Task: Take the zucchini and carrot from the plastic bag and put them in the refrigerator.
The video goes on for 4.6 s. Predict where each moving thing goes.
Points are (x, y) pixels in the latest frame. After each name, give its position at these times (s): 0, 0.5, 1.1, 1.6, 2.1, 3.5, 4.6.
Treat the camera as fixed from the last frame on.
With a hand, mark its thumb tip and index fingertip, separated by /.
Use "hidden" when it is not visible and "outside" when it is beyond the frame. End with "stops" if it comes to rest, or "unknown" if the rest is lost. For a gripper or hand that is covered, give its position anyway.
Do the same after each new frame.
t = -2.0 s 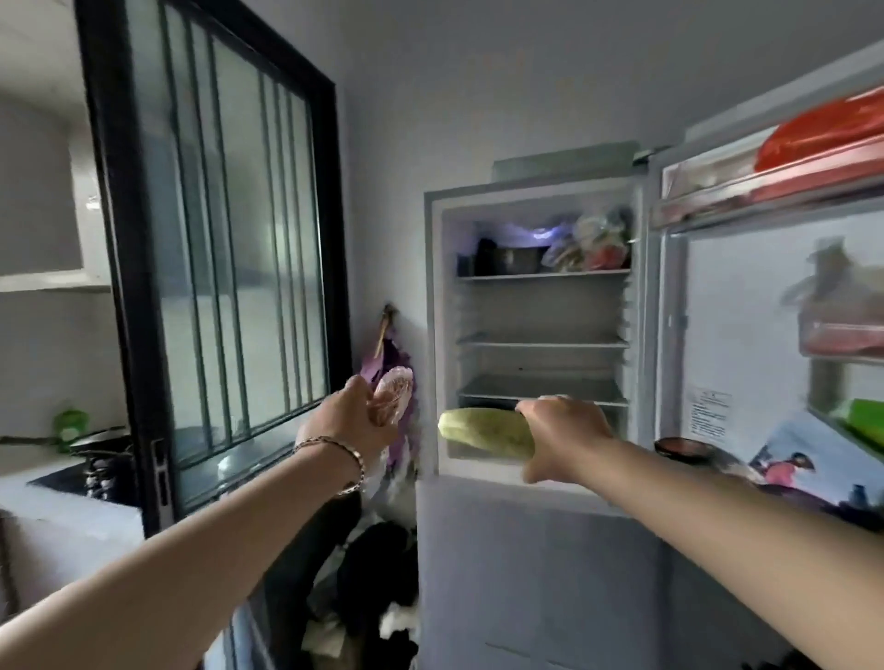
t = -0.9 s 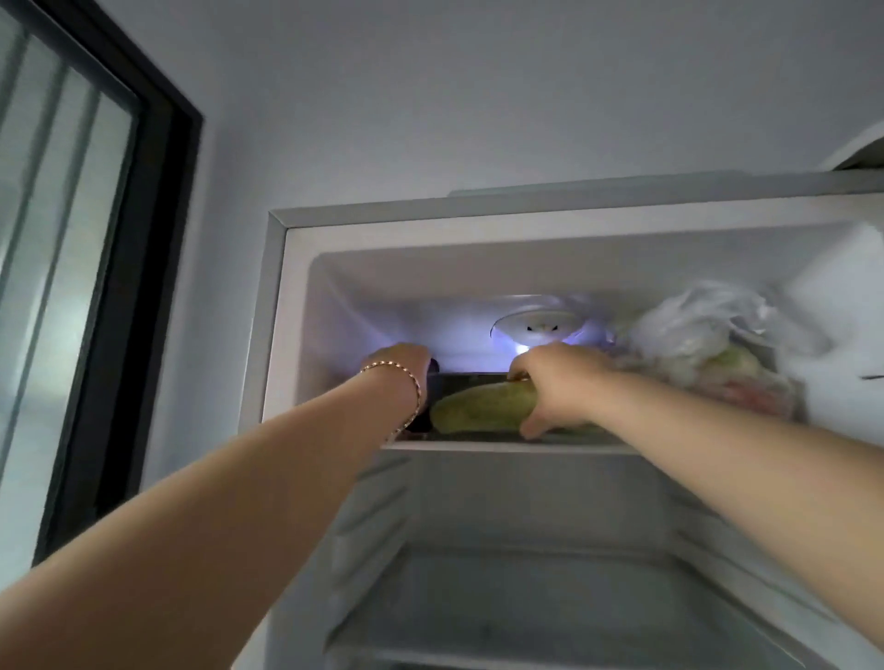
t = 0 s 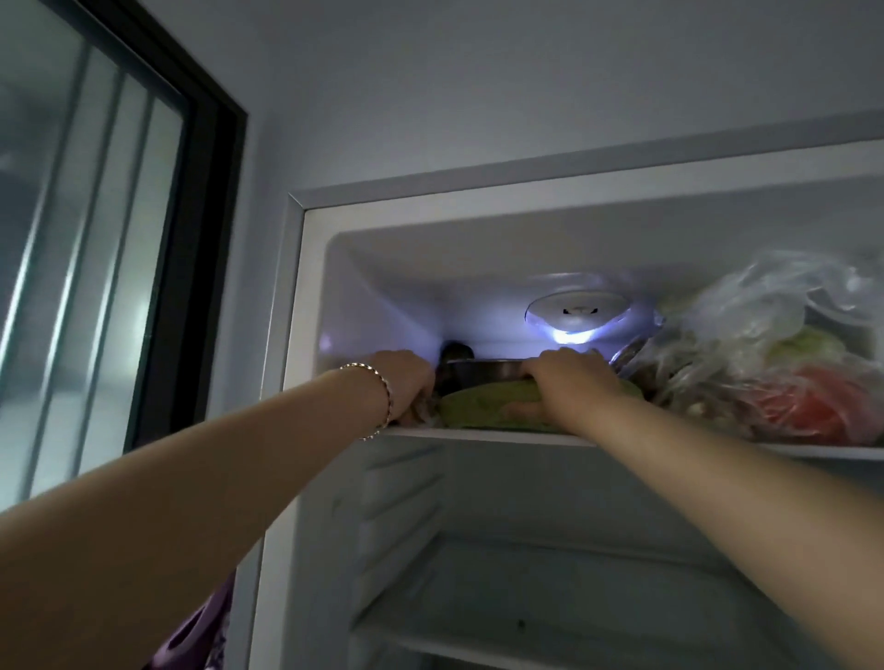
plastic-wrapped brownish vegetable: (418, 410) (365, 414) stops
pale green zucchini: (525, 406) (542, 412) stops
left hand: (420, 399)/(421, 398) (323, 549)/(286, 581) unknown
right hand: (497, 398)/(516, 373) (429, 520)/(414, 529) unknown

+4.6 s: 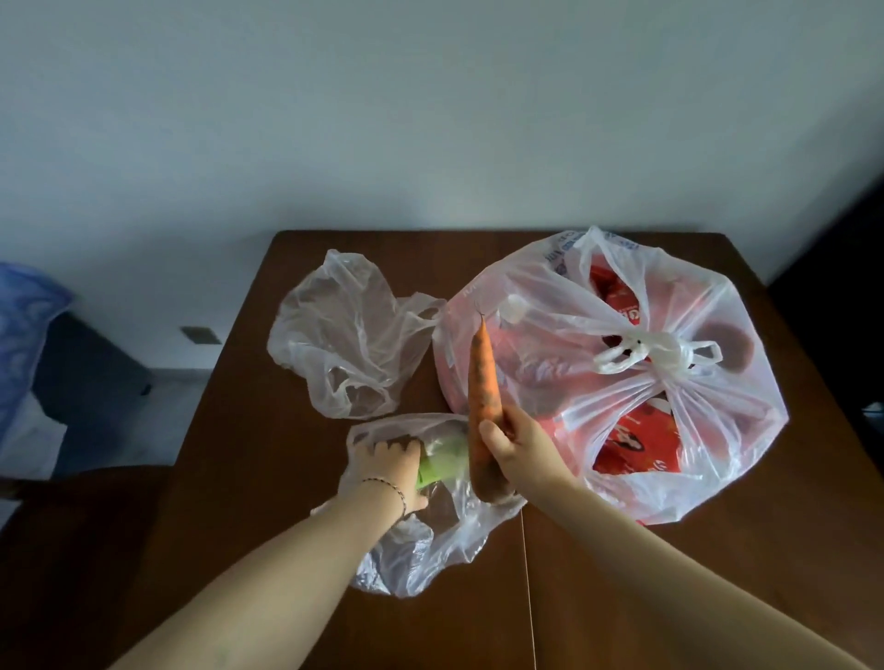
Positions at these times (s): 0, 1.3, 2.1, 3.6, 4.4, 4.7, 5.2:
pale green zucchini: (437, 466) (359, 402) hidden hidden hidden hidden hidden
large orange carrot: (485, 412) (507, 375) hidden hidden hidden hidden hidden
clear plastic bag: (421, 508) (390, 506) stops
left hand: (423, 490)/(405, 446) (256, 456)/(346, 410) unknown
right hand: (479, 422)/(481, 428) (506, 350)/(493, 401) unknown

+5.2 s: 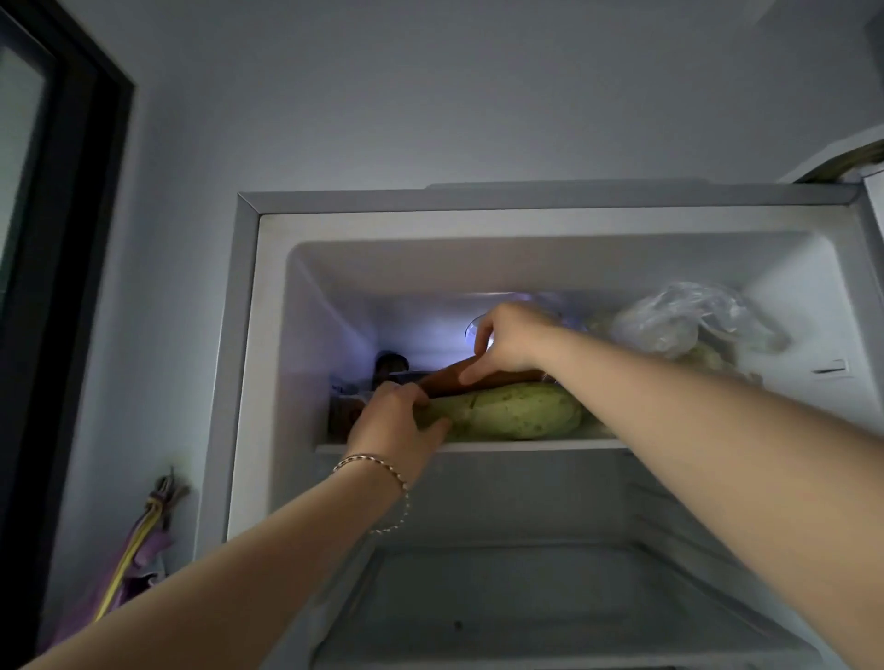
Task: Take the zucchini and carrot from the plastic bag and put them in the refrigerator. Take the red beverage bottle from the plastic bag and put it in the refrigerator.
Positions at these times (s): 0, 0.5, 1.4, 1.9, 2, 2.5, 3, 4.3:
pale green zucchini: (497, 413) (479, 417) (431, 434) (665, 545) (665, 545) hidden hidden hidden
large orange carrot: (477, 374) (471, 373) (446, 378) (446, 378) (446, 378) hidden hidden hidden
left hand: (450, 417)/(428, 396) (438, 415)/(433, 403) (380, 437)/(393, 431) unknown
right hand: (449, 381)/(478, 360) (500, 368)/(499, 335) (477, 414)/(468, 397) unknown

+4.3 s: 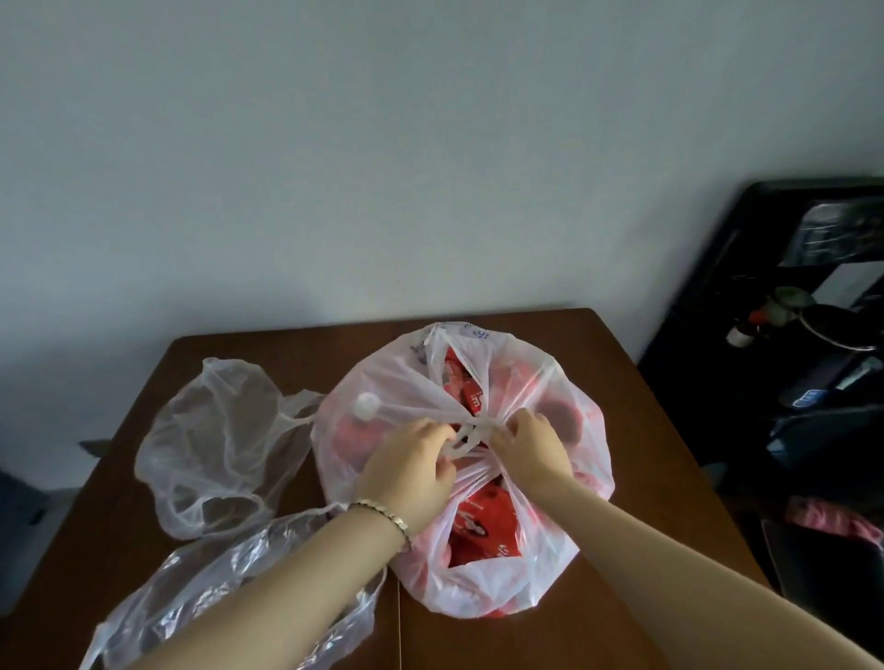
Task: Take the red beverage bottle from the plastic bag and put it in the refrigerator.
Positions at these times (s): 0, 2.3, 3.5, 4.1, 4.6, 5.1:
red juice bottle with white cap: hidden (407, 529) (421, 519) (456, 535) (459, 533) (523, 492)
red juice bottle with white cap: hidden (485, 508) (507, 549) (504, 571) (508, 569) (611, 559)
left hand: (450, 439)/(459, 417) (345, 559)/(331, 535) (455, 544)/(423, 482) (476, 563)/(449, 484) (478, 559)/(451, 470) (447, 512)/(466, 496)
right hand: (492, 422)/(500, 438) (532, 440)/(550, 442) (507, 507)/(513, 499) (447, 521)/(470, 476) (457, 535)/(454, 501) (538, 478)/(567, 478)

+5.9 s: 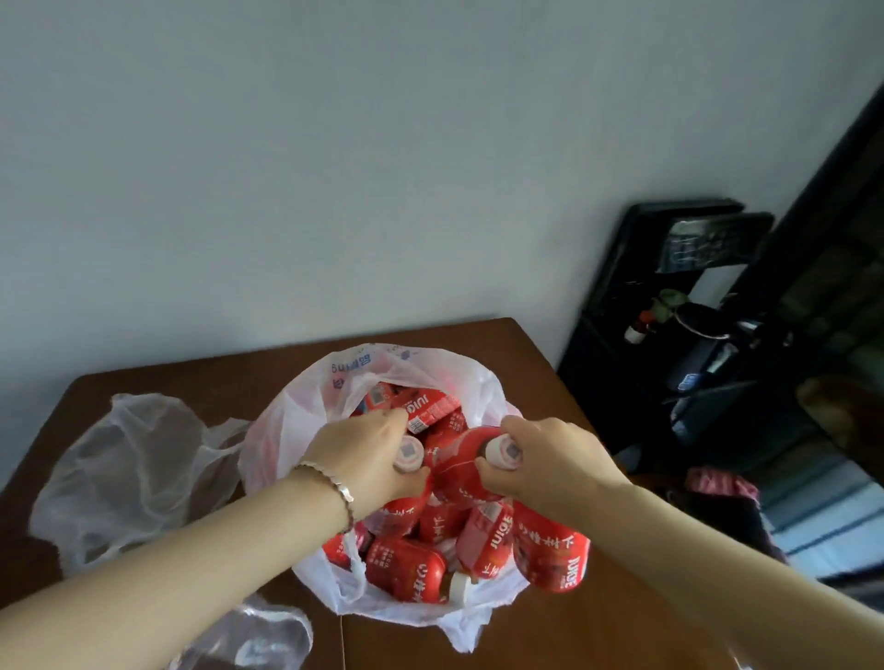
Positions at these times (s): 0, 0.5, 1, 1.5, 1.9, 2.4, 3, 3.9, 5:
red juice bottle with white cap: (466, 464) outside hidden hidden hidden hidden hidden hidden hidden
red juice bottle with white cap: (398, 497) outside hidden hidden hidden hidden hidden hidden hidden
left hand: (433, 452)/(403, 437) outside unknown
right hand: (469, 459)/(498, 456) outside unknown

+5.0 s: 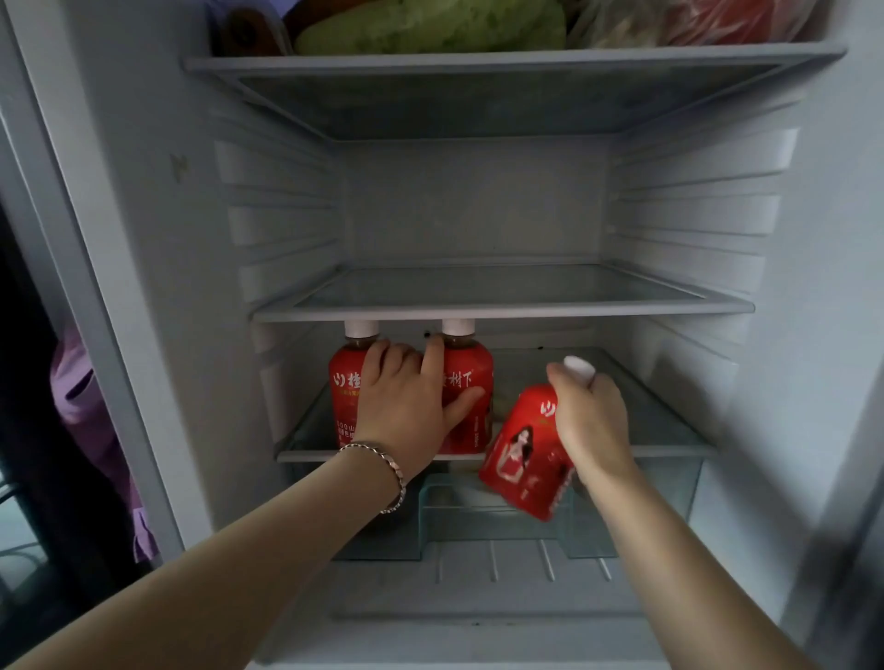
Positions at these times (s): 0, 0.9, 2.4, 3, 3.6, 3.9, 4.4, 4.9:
red juice bottle with white cap: (463, 392) (450, 386) (445, 385) (435, 363) (417, 339) (418, 334) (412, 335) (407, 332)
red juice bottle with white cap: (533, 449) (508, 403) (522, 393) (487, 364) (459, 322) (460, 328) (457, 328) (448, 330)
red juice bottle with white cap: (356, 390) (349, 381) (348, 380) (351, 360) (364, 341) (366, 336) (364, 332) (359, 334)
left hand: (479, 378)/(438, 321) (465, 381)/(418, 352) (465, 375)/(419, 325) (438, 365)/(403, 319) (420, 380)/(401, 340) (420, 371)/(410, 341) (393, 360)/(390, 362) (361, 396)/(359, 395)
right hand: (555, 353)/(560, 360) (499, 333)/(519, 334) (560, 324)/(556, 334) (439, 372)/(528, 313) (448, 344)/(463, 324) (464, 352)/(480, 339) (416, 367)/(415, 349) (377, 411)/(369, 423)

